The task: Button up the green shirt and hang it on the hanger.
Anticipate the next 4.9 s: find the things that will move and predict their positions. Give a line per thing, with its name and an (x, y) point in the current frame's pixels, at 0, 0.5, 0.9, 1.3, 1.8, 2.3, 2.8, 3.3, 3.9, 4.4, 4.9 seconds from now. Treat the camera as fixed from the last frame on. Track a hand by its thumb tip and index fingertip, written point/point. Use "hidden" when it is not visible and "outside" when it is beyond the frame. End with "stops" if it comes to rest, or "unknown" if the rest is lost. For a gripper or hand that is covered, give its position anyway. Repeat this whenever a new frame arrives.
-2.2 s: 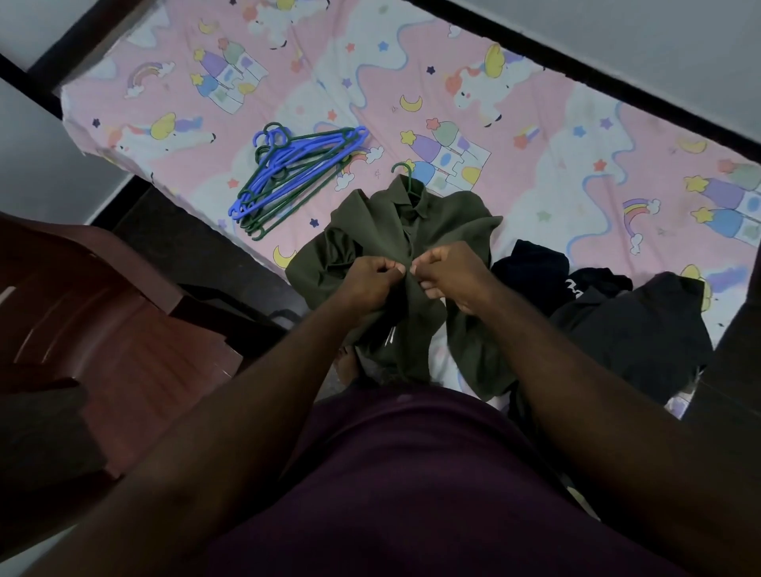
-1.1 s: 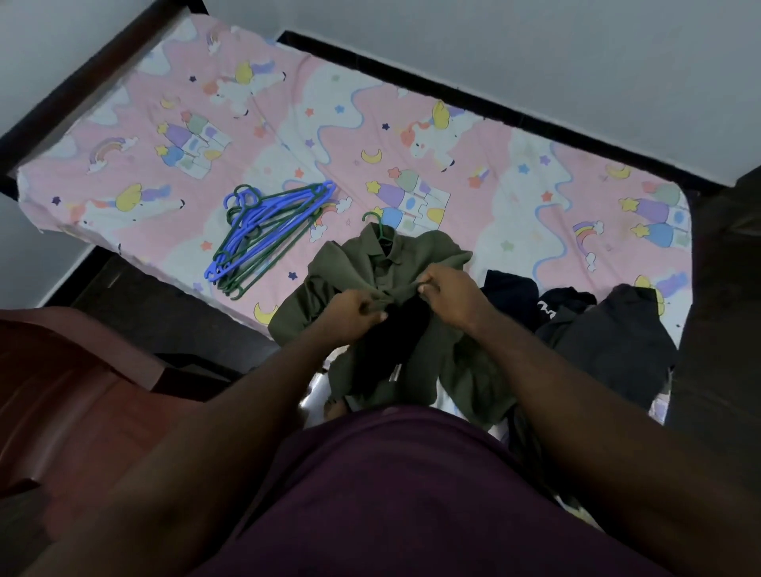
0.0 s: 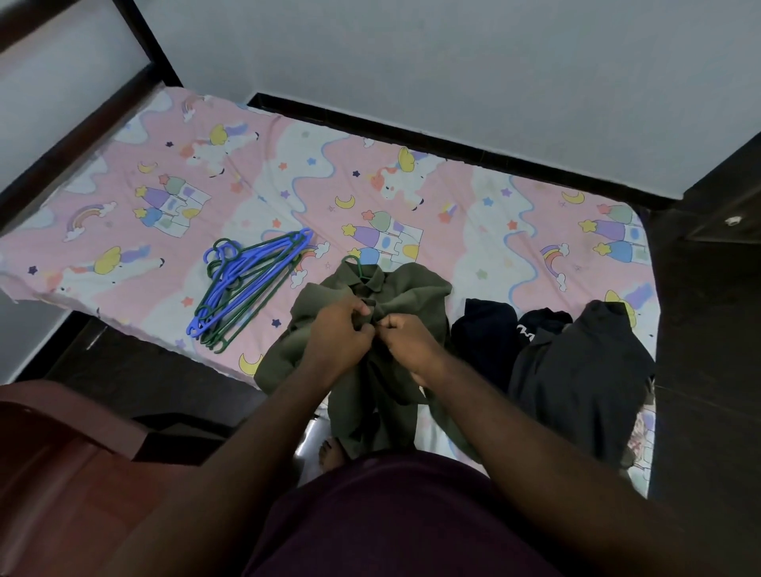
olive green button-up shirt: (375, 345) (363, 352) (359, 356) (357, 360) (358, 357) (357, 359) (358, 359) (359, 362) (370, 353) (385, 359) (391, 371)
left hand: (363, 323)/(364, 313) (319, 337)/(320, 331) (340, 336)/(345, 334) (344, 343)/(341, 343) (333, 335)/(333, 337) (337, 334)/(335, 317) (340, 340)/(345, 327) (353, 345)/(342, 331) (337, 374)/(326, 364) (367, 356)/(362, 347) (351, 402)/(355, 401)
right hand: (375, 331)/(375, 339) (361, 329)/(368, 339) (344, 331)/(348, 339) (345, 339)/(343, 342) (349, 332)/(351, 335) (346, 332)/(344, 330) (360, 336)/(357, 345) (359, 340)/(358, 346) (398, 353)/(395, 355) (392, 335)/(391, 342) (369, 407)/(363, 401)

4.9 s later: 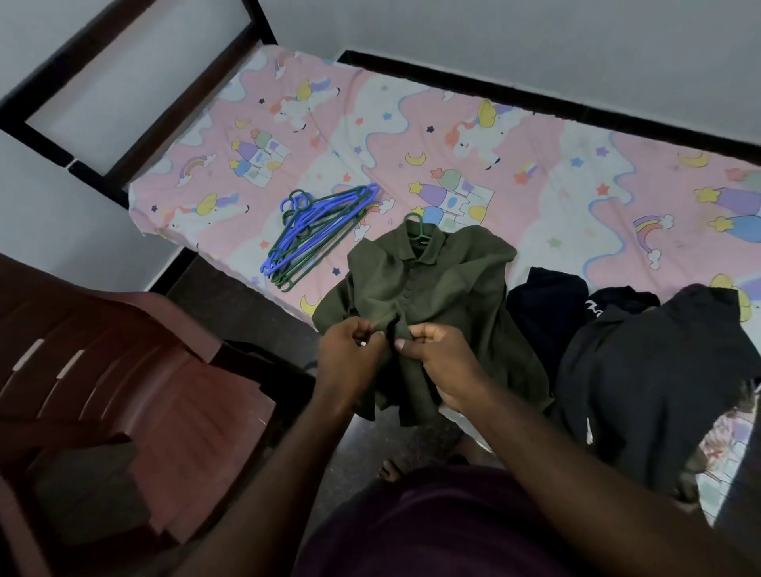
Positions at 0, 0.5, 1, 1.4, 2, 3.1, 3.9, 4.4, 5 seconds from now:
olive green button-up shirt: (422, 312) (399, 331) (382, 343) (373, 354) (369, 352) (389, 307) (418, 291) (415, 287) (345, 181)
green plastic hanger: (421, 232) (421, 232) (421, 232) (421, 232) (421, 232) (421, 232) (419, 232) (416, 183) outside
left hand: (379, 333)/(382, 333) (376, 350)/(385, 358) (344, 369)/(339, 376) (365, 381)/(364, 373) (360, 381)/(360, 375) (371, 341)/(368, 325) (391, 303)/(389, 303) (373, 339)/(375, 335) (200, 48)/(205, 47)
right hand: (397, 343)/(393, 337) (390, 354)/(393, 351) (404, 361)/(407, 372) (371, 370)/(371, 386) (372, 384)/(362, 391) (372, 332)/(369, 338) (422, 235)/(428, 227) (427, 184)/(427, 180) outside

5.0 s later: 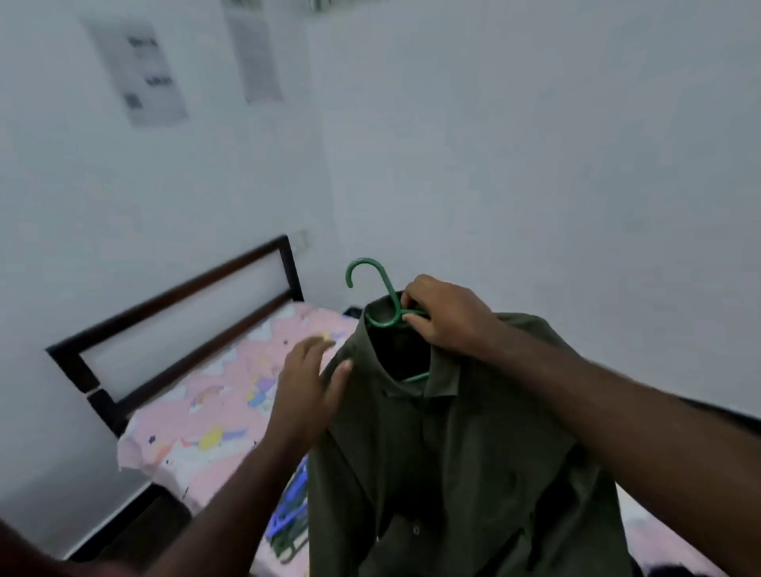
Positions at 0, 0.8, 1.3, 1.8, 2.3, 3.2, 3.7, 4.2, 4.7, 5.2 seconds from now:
olive green button-up shirt: (446, 464) (460, 293) (495, 300) (426, 304) (396, 326) (439, 344) (420, 329) (395, 313) (383, 334) (347, 325)
green plastic hanger: (390, 314) outside outside outside outside (417, 9) outside outside outside outside
left hand: (347, 361)/(337, 353) outside/(317, 88) outside/(356, 111) (253, 2)/(272, 25) (231, 32)/(236, 30) (210, 151)/(184, 170) (165, 154)/(174, 195) (52, 39)/(15, 68) outside/(160, 75) (55, 6)/(70, 20)
right hand: (402, 313)/(407, 306) outside outside (581, 77)/(569, 106) (523, 69)/(521, 74) (529, 68)/(503, 66) (522, 57)/(492, 39) (518, 38)/(477, 14) (485, 35)/(458, 13) (550, 115)/(533, 132)

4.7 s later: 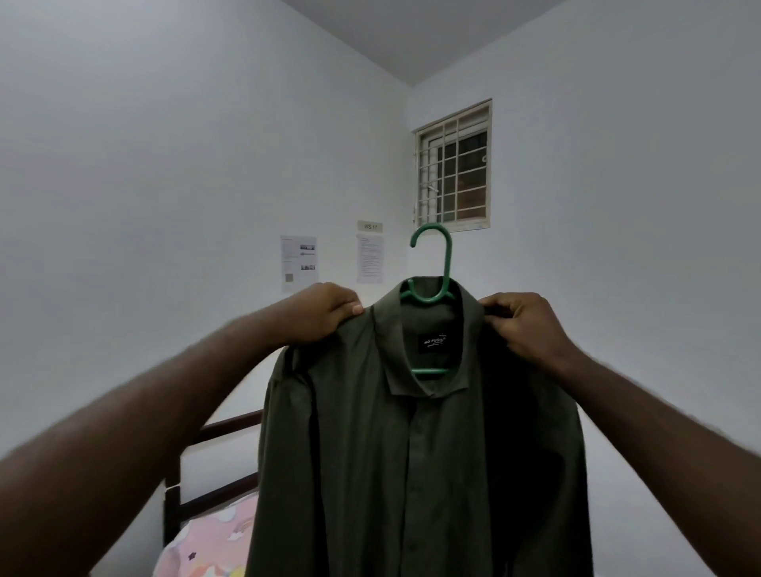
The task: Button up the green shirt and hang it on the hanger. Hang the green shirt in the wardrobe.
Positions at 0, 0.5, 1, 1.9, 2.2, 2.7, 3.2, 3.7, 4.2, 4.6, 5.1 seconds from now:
olive green button-up shirt: (419, 446) (401, 439) (345, 475) outside hidden hidden hidden hidden hidden hidden hidden
green plastic hanger: (433, 293) (405, 276) (371, 312) outside hidden hidden hidden hidden hidden hidden hidden
left hand: (359, 305)/(355, 324) (329, 299)/(330, 302) (290, 335)/(288, 331) unknown
right hand: (479, 319)/(467, 311) (516, 351)/(511, 357) (444, 375)/(446, 377) outside outside unknown

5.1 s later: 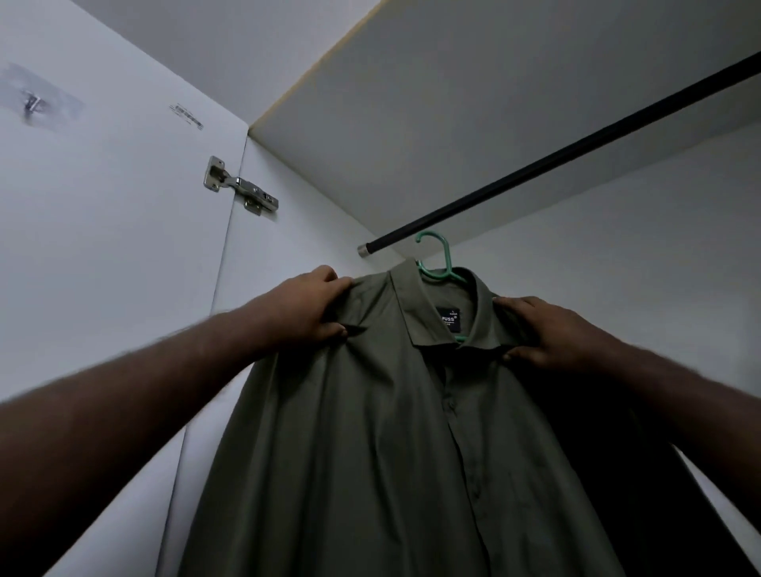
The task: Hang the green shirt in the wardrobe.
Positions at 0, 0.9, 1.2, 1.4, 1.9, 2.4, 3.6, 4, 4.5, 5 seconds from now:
olive green button-up shirt: (428, 434) (359, 375) (333, 377) (330, 388) (331, 388) (335, 402) (439, 455) (408, 469) (357, 500) (366, 489)
green plastic hanger: (442, 270) (413, 260) (375, 259) (372, 259) (379, 260) stops
left hand: (350, 327)/(355, 274) (351, 263)/(352, 245) (318, 276)/(314, 260) (314, 286)/(309, 268) (325, 292)/(319, 273) (317, 307)/(300, 298) (417, 413)/(374, 346) (296, 394)/(330, 349) (235, 394)/(255, 390) (308, 394)/(302, 379)
right hand: (501, 354)/(494, 292) (418, 332)/(427, 309) (390, 330)/(395, 305) (389, 333)/(393, 307) (399, 332)/(400, 308) (365, 327)/(367, 309) (432, 298)/(433, 312) (408, 350)/(415, 364) (356, 428)/(357, 429) (357, 470)/(356, 460)

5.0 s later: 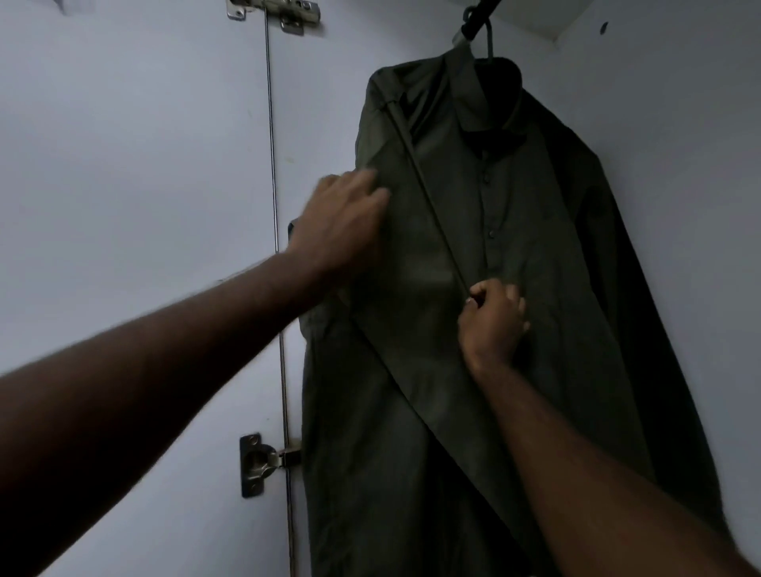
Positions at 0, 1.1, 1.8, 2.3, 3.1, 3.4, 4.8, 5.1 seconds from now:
olive green button-up shirt: (476, 315) (483, 328) (488, 319) (474, 235) (485, 241) (487, 246) (488, 261) (502, 247)
left hand: (381, 220)/(375, 208) (403, 313)/(412, 238) (433, 272)/(420, 237) (476, 186)/(469, 149) (513, 198)/(509, 154) (563, 227)/(581, 184) (558, 252)/(547, 240) (583, 226)/(576, 212)
right hand: (472, 301)/(471, 292) (368, 345)/(415, 301) (491, 382)/(516, 361) (465, 113)/(482, 86) (571, 107)/(582, 113) (595, 191)/(612, 214) (644, 248)/(644, 257) outside/(757, 145)

